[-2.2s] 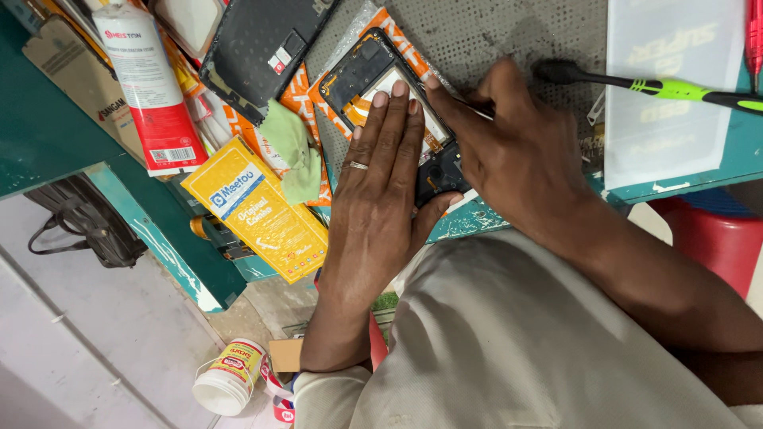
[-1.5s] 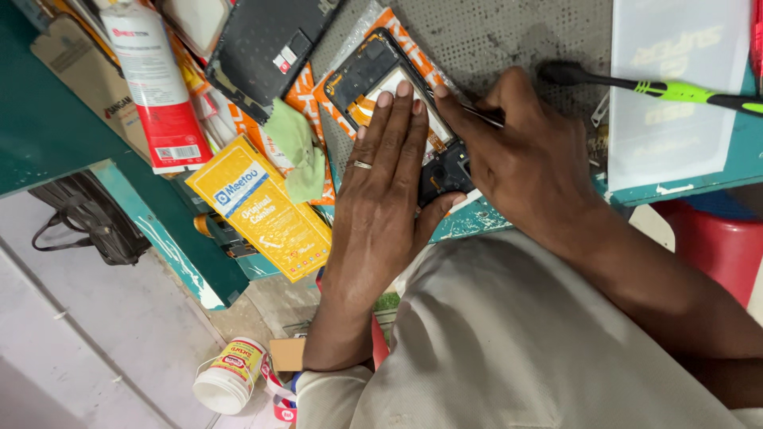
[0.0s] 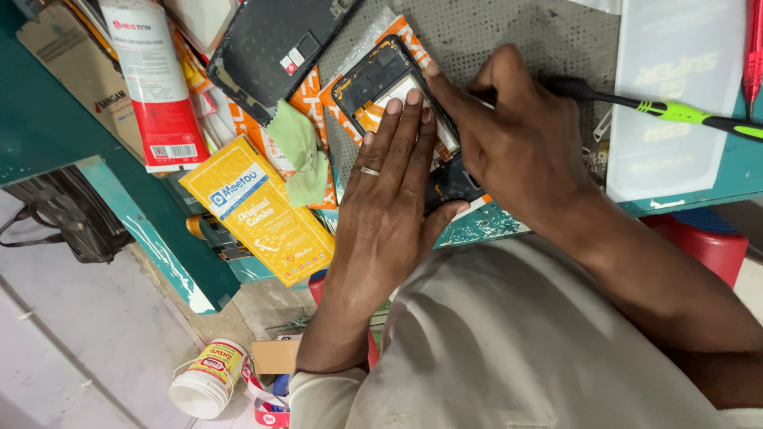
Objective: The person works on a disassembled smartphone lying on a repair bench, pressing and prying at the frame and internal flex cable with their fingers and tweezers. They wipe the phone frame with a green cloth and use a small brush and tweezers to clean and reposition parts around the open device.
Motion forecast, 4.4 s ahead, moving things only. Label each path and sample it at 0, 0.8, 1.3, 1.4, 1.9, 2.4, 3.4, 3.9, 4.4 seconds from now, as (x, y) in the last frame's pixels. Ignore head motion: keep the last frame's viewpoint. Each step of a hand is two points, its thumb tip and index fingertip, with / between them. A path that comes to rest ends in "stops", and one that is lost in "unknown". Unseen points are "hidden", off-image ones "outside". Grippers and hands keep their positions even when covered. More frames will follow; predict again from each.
metal tweezers: (479, 100) (474, 91) (465, 78) (473, 87) (463, 75) (453, 64) (472, 81) (480, 93) (479, 96)
right hand: (466, 115)/(434, 79) (458, 106)/(422, 59) (454, 97)/(418, 56) (457, 95)/(418, 60) (447, 90)/(414, 57) (438, 82)/(410, 45) (459, 92)/(422, 62) (458, 100)/(427, 70) (458, 105)/(421, 59)

